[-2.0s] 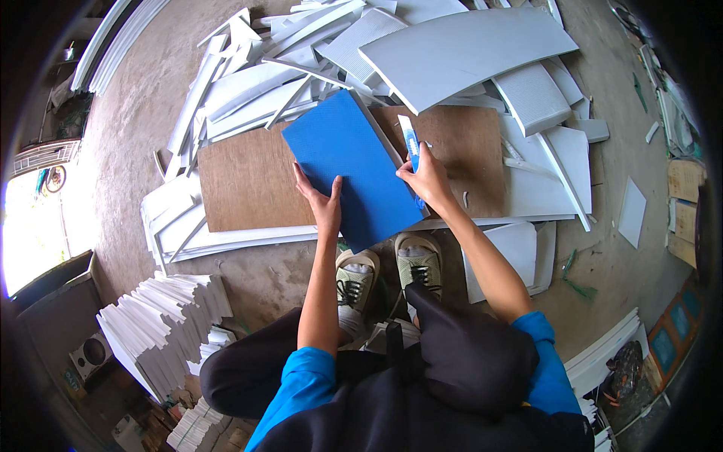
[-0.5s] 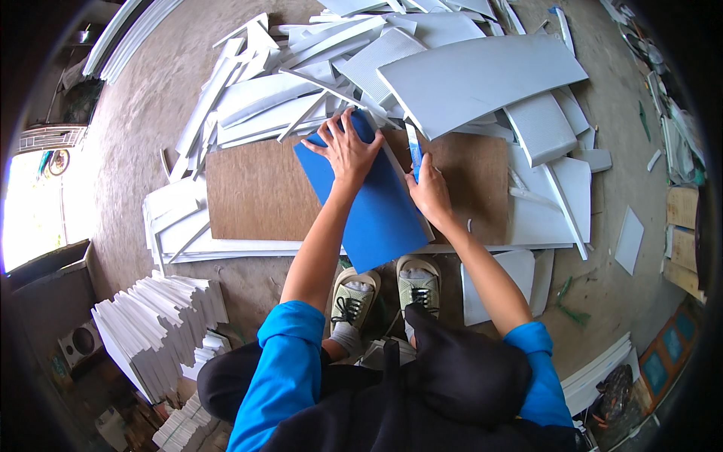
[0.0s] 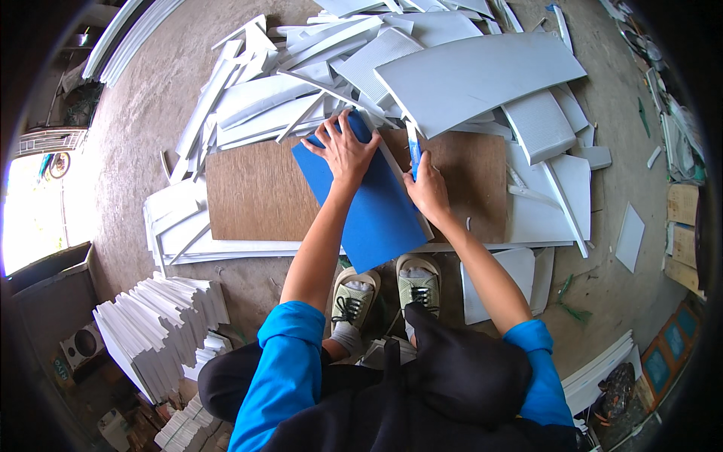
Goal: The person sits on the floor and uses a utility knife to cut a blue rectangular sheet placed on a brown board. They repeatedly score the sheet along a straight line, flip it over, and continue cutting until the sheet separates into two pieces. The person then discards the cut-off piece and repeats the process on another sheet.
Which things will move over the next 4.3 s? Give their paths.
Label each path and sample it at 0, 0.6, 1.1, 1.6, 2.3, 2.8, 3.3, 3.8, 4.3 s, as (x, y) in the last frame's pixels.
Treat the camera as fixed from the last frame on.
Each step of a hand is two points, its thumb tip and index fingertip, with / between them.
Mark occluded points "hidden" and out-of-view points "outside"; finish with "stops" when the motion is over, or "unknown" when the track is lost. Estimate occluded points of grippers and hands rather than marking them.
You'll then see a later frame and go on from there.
blue rectangular template sheet: (363, 194) (361, 195) (363, 195) (360, 185) (341, 161) (339, 163) (340, 163) (340, 163) hidden
blue utility knife: (416, 158) (378, 126) (380, 134) (428, 229) (413, 200) (393, 169) (394, 167) (402, 179) (423, 220)
small white foam panel: (401, 181) (415, 209) (421, 214) (395, 167) (380, 146) (371, 130) (373, 134) (376, 138) hidden
left hand: (374, 133)/(345, 113) (346, 111)/(344, 119) (349, 110)/(345, 119) (340, 101)/(336, 108) (377, 166)/(360, 140) (379, 165)/(360, 139) unknown
right hand: (405, 173)/(419, 157) (385, 141)/(388, 123) (384, 144)/(387, 139) (427, 235)/(434, 232) (412, 206)/(419, 197) (395, 175)/(402, 170) (392, 172)/(401, 172) (405, 189)/(409, 187) (427, 230)/(430, 222)

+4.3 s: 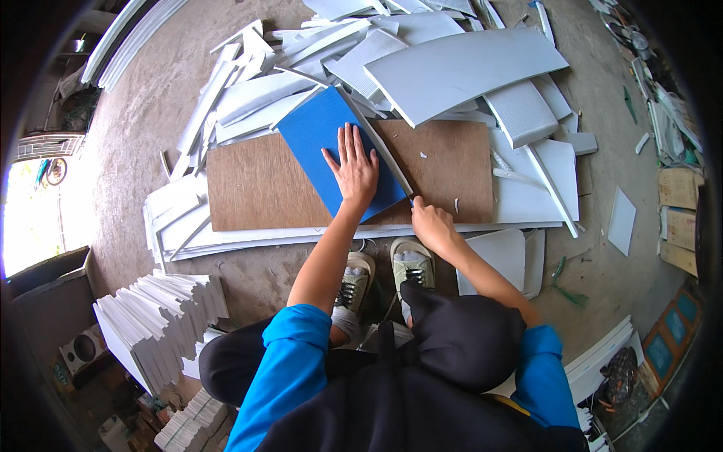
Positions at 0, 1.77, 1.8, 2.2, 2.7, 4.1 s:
blue rectangular template sheet: hidden (339, 157) (339, 157) (343, 159) (353, 182) (350, 183)
blue utility knife: (415, 205) (399, 155) (399, 155) (390, 133) (374, 125) (414, 216)
small white foam panel: hidden (370, 133) (369, 133) (373, 140) (400, 184) (385, 162)
right hand: (419, 214)/(422, 206) (394, 151)/(396, 159) (393, 151)/(396, 158) (390, 136)/(397, 139) (369, 130)/(379, 129) (414, 220)/(421, 218)

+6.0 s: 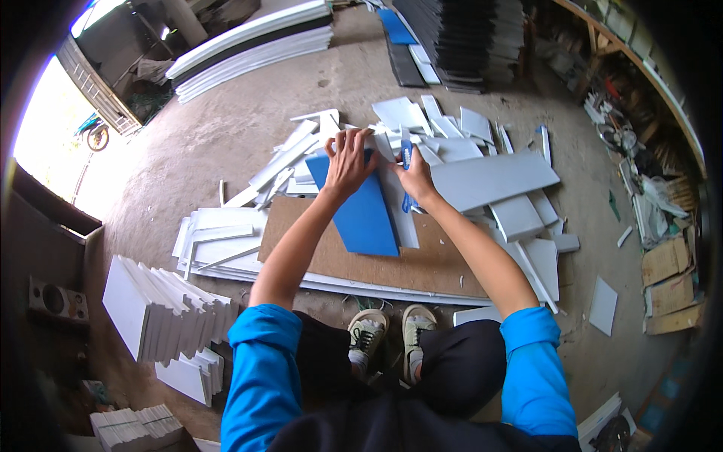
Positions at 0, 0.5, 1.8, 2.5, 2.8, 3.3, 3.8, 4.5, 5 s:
blue rectangular template sheet: (357, 207) (322, 194) stops
blue utility knife: (407, 162) (459, 120) (457, 166) (438, 186) (433, 190) (427, 192) (428, 191) (434, 197) (431, 198)
small white foam panel: (395, 203) (402, 133) (388, 215) stops
left hand: (373, 157)/(365, 132) (344, 137)/(315, 112) (407, 176)/(402, 161) (414, 171)/(406, 164) (412, 172)/(406, 162) (412, 171)/(406, 165) (411, 172)/(404, 167) (412, 180)/(410, 166) (414, 182)/(410, 173)
right hand: (387, 163)/(397, 156) (437, 108)/(454, 108) (454, 175)/(461, 176) (441, 196)/(450, 191) (434, 203)/(444, 197) (427, 206)/(436, 193) (426, 201)/(437, 194) stops

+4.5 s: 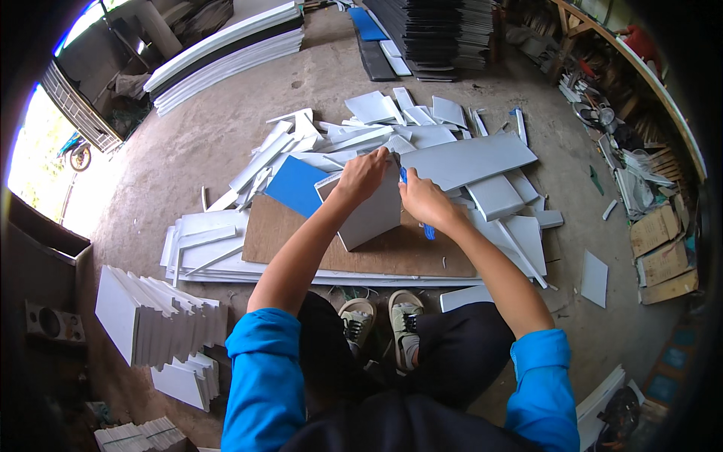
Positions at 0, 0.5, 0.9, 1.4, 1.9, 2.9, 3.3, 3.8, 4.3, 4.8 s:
blue utility knife: (406, 179) (403, 180) (406, 184) (405, 186) (408, 185) (413, 200) (408, 205) (405, 232) stops
left hand: (384, 164)/(381, 152) (386, 166)/(381, 159) (389, 170)/(385, 163) (400, 165)/(395, 160) (400, 158)/(392, 154) (406, 171)/(394, 162) (404, 169)/(391, 159) (404, 167)/(392, 158) (403, 171)/(394, 159) (398, 175)/(394, 162)
right hand: (403, 185)/(412, 182) (401, 182)/(411, 179) (402, 184)/(411, 180) (401, 186)/(408, 181) (404, 180)/(412, 182) (403, 192)/(408, 191) (396, 197)/(404, 198) (396, 222)/(402, 222) (395, 229)/(401, 228) (397, 229)/(401, 229)

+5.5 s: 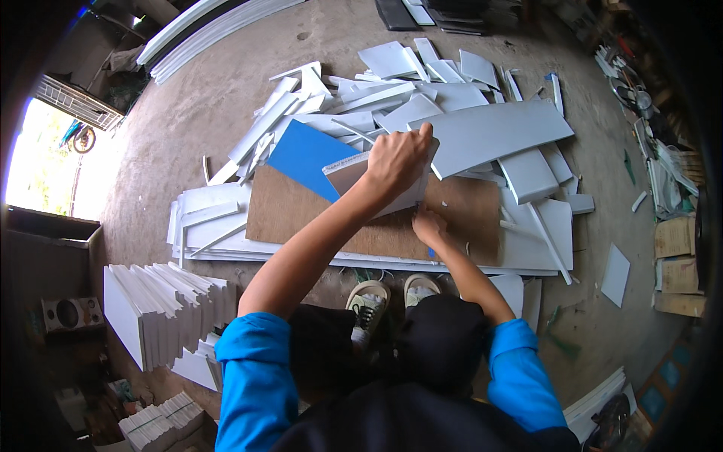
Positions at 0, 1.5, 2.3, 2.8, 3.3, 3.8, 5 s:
blue utility knife: (426, 231) (463, 104) (439, 199) (426, 237) stops
small white foam panel: (382, 181) (358, 161) (331, 159) (319, 157) (247, 101) (141, 202) (123, 319)
narrow white foam strip: hidden (370, 45) (396, 176) stops
left hand: (424, 153)/(417, 137) (301, 149)/(284, 144) (274, 141)/(268, 143) (246, 158)/(249, 158) (200, 161)/(198, 154) (153, 280)/(140, 268) (144, 283)/(124, 272)
right hand: (415, 215)/(423, 210) (437, 72)/(462, 76) (461, 166)/(460, 150) (420, 157)/(430, 135) (325, 127)/(313, 137) (207, 210)/(212, 196) (162, 254)/(154, 229)

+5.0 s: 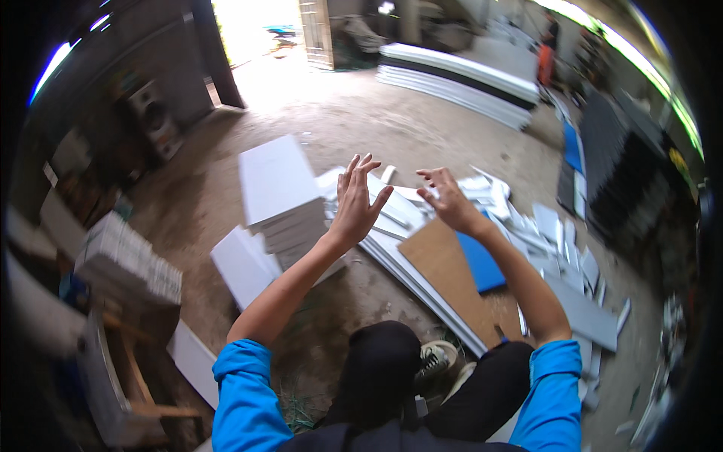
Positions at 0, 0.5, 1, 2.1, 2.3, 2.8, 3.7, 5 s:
blue rectangular template sheet: (481, 255) (481, 255) (481, 255) (481, 255) (481, 255) (481, 255) (481, 255) (515, 229)
blue utility knife: (502, 334) (502, 334) (520, 341) (587, 347) (572, 349) (536, 344) (537, 341) (546, 342)
long white foam sheet: (583, 313) (583, 313) (583, 313) (544, 349) (538, 355) stops
left hand: (391, 190)/(378, 165) (503, 292)/(503, 270) (510, 298)/(510, 289) (476, 319)/(480, 304) (468, 324)/(473, 310) (493, 304)/(498, 295) (512, 299)/(523, 281) (488, 245)/(485, 240)
right hand: (421, 194)/(422, 176) (536, 324)/(541, 318) (511, 349)/(520, 339) (580, 347)/(584, 345) (566, 349)/(568, 348) (528, 352)/(535, 348) (529, 349)/(537, 346) (539, 352)/(554, 343)

